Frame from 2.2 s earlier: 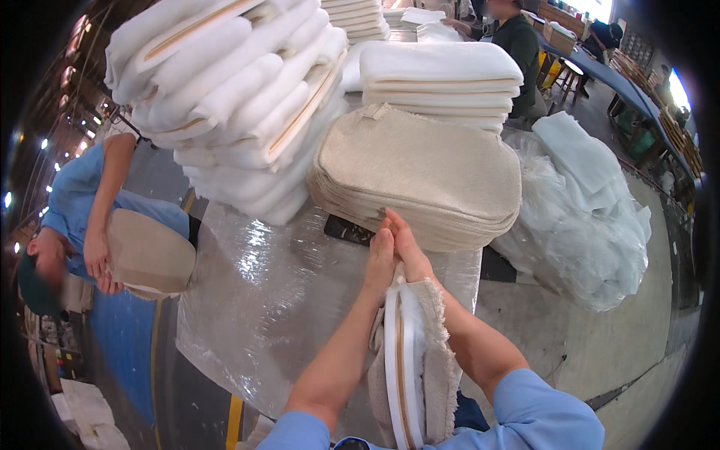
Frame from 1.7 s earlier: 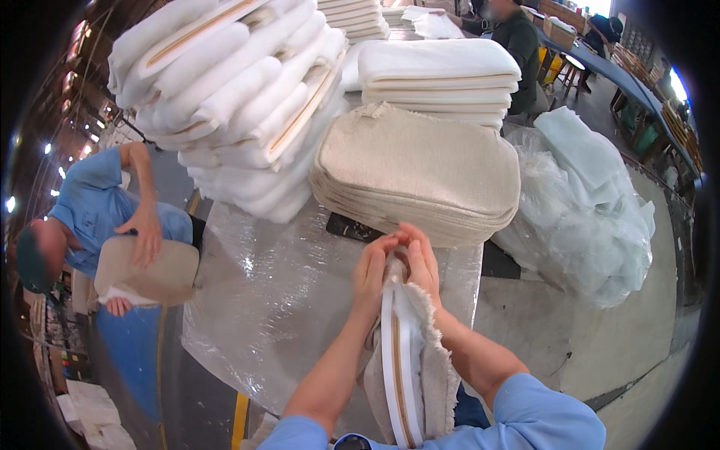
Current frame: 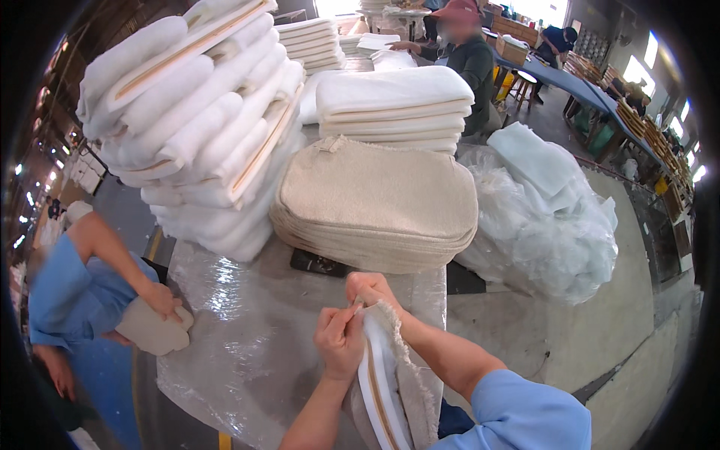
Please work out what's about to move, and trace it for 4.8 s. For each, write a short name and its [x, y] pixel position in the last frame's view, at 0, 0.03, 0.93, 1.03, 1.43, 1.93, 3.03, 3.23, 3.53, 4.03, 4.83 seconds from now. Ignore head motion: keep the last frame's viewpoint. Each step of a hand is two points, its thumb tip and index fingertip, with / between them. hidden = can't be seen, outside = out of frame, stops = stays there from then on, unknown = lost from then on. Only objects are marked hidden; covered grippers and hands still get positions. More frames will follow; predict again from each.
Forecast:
padded panel in beige fabric cover: [391, 380] [391, 380] [383, 384] [385, 383] [381, 379] [370, 377] [364, 370] [365, 367] [365, 369] [360, 369] [371, 369]
left hand: [360, 314]/[358, 306] [360, 313]/[358, 305] [357, 303]/[358, 280] [359, 303]/[363, 285] [351, 316]/[355, 306] [344, 322]/[348, 312] [320, 281]/[338, 271] [324, 288]/[338, 270] [321, 296]/[334, 275] [312, 284]/[333, 267] [321, 307]/[326, 286]
right hand: [350, 276]/[356, 299] [347, 277]/[357, 300] [365, 310]/[371, 306] [363, 309]/[366, 308] [372, 302]/[367, 312] [355, 258]/[334, 282] [345, 252]/[318, 248] [348, 244]/[320, 246] [344, 257]/[316, 256] [327, 278]/[318, 253] [351, 270]/[324, 257]

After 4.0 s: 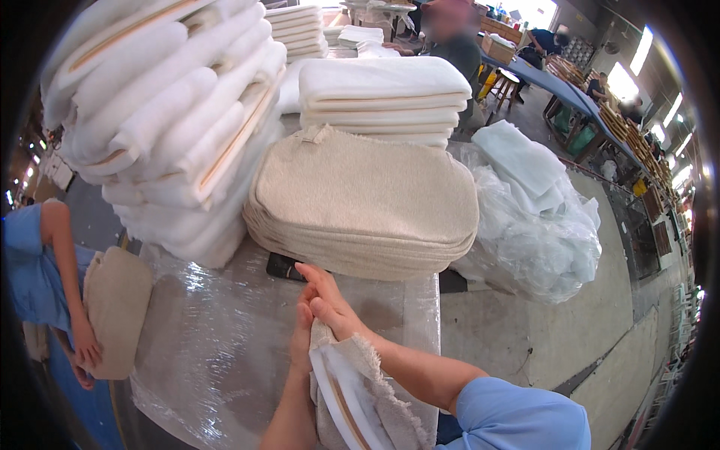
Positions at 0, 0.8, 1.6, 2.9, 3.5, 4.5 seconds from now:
padded panel in beige fabric cover: [357, 396] [366, 392] [375, 391] [340, 396] [321, 392] [361, 400]
left hand: [295, 303]/[316, 280] [306, 327]/[308, 301] [338, 338]/[343, 325] [270, 328]/[284, 306] [265, 312]/[282, 286] [332, 335]/[335, 322]
right hand: [313, 298]/[299, 266] [339, 286]/[305, 268] [339, 277]/[295, 264] [333, 278]/[289, 266] [328, 303]/[299, 276] [327, 352]/[343, 351]

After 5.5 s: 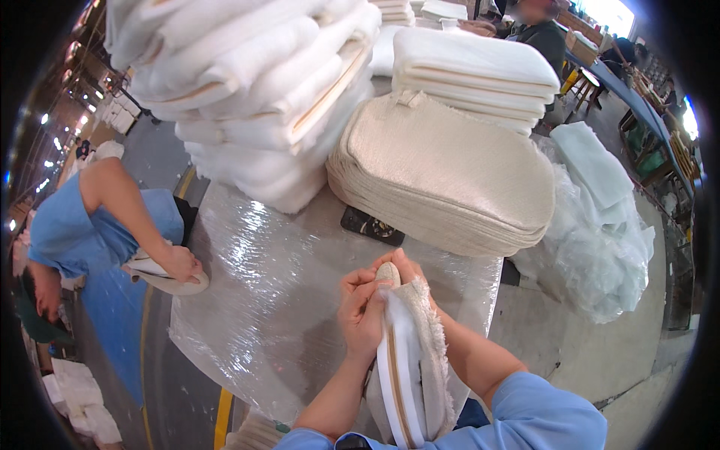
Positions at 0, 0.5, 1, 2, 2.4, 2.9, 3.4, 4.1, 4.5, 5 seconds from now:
padded panel in beige fabric cover: [409, 360] [411, 402] outside outside outside [481, 421] [500, 388] [405, 416] [415, 422] [423, 413]
left hand: [385, 294]/[390, 286] [337, 399]/[321, 289] outside/[321, 372] outside outside/[446, 421] [429, 398]/[425, 353] [412, 327]/[410, 327] [292, 434]/[308, 432] [357, 427]/[348, 419] [394, 386]/[385, 382]
right hand: [398, 250]/[374, 272] [493, 348]/[402, 273] [455, 435]/[403, 347] [535, 378]/[434, 354] outside/[453, 352] [585, 378]/[520, 372] [583, 399]/[579, 356] [495, 358]/[480, 354] [487, 380]/[478, 367] [466, 368]/[451, 343]

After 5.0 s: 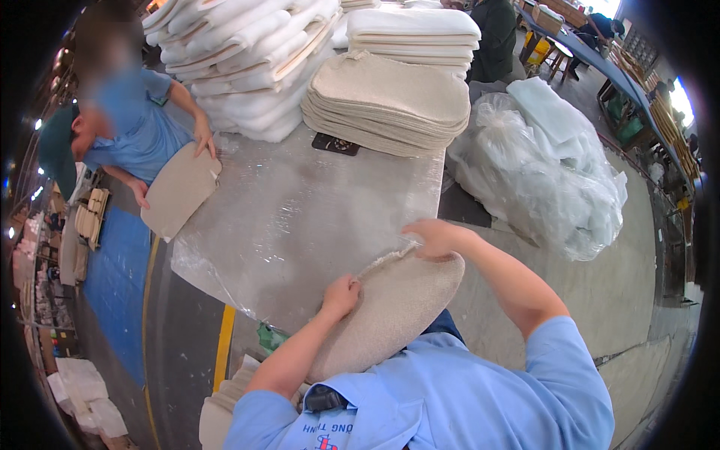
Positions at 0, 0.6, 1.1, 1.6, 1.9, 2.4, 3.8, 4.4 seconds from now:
padded panel in beige fabric cover: [388, 309] [392, 319] [383, 302] [383, 298] [378, 297] [376, 277] [400, 283] [406, 289]
left hand: [360, 284]/[353, 284] [354, 281]/[350, 284] [350, 318]/[346, 295] [373, 317]/[374, 298] [369, 290]/[372, 283] [354, 318]/[338, 281] [395, 248]/[380, 242] [392, 257]/[381, 260]
right hand: [418, 253]/[403, 234] [376, 252]/[380, 251] [412, 222]/[408, 229] [439, 221]/[419, 249] [432, 213]/[411, 239] [424, 192]/[403, 211] [427, 258]/[409, 254] [435, 256]/[419, 258]

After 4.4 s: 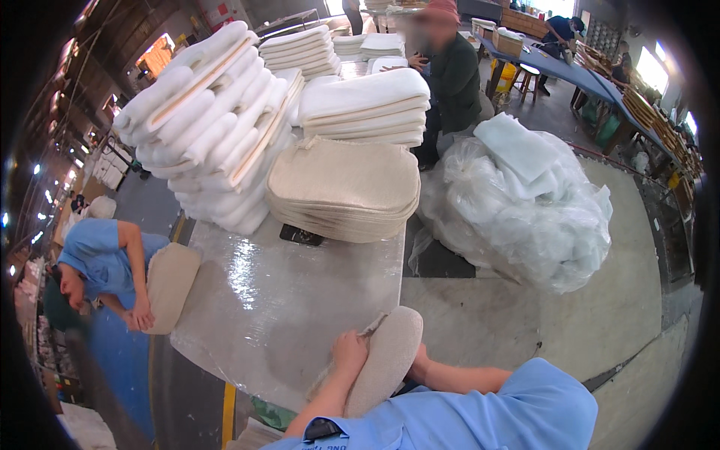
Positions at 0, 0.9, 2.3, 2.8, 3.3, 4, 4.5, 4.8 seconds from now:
padded panel in beige fabric cover: [380, 362] [388, 360] [387, 366] [385, 364] [390, 369] [388, 376] [383, 371] [374, 374]
left hand: [364, 334]/[355, 338] [368, 330]/[365, 331] [386, 322]/[378, 327] [357, 351]/[351, 356] [356, 351]/[351, 353] [336, 370]/[333, 372] [328, 369]/[321, 369] [326, 424]/[315, 420]
right hand: [405, 330]/[391, 332] [410, 326]/[397, 334] [397, 324]/[386, 329] [400, 335]/[391, 340] [407, 340]/[402, 345] [382, 323]/[376, 320] [371, 315]/[367, 308] [399, 324]/[410, 305]

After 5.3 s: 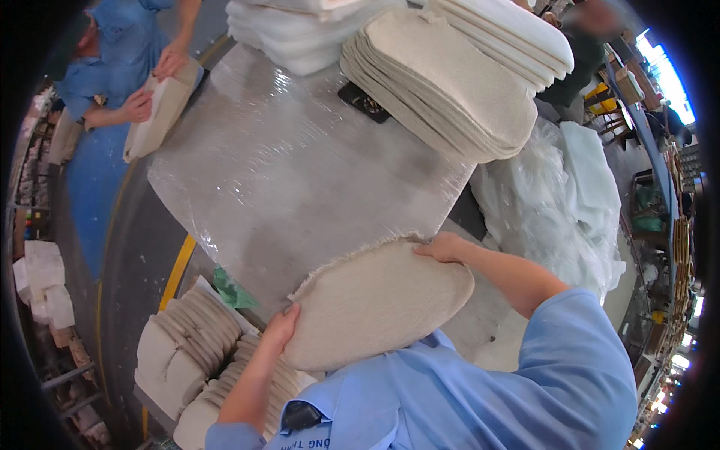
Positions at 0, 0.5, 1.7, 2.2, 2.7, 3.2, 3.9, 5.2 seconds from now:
padded panel in beige fabric cover: [377, 301] [364, 268] [340, 229] [333, 235] [328, 239] [344, 238] [338, 232] [349, 233]
left hand: [297, 303]/[293, 315] [262, 265]/[258, 247] [299, 180]/[322, 171] [302, 198]/[319, 193] [327, 261]/[299, 230] [307, 247]/[294, 218] [361, 250]/[356, 248] [330, 174]/[330, 156]
right hand: [412, 255]/[432, 247] [425, 245]/[425, 257] [335, 166]/[329, 154] [325, 178]/[324, 161] [351, 220]/[358, 209] [380, 230]/[373, 228] [370, 259]/[363, 238] [347, 238]/[340, 225]

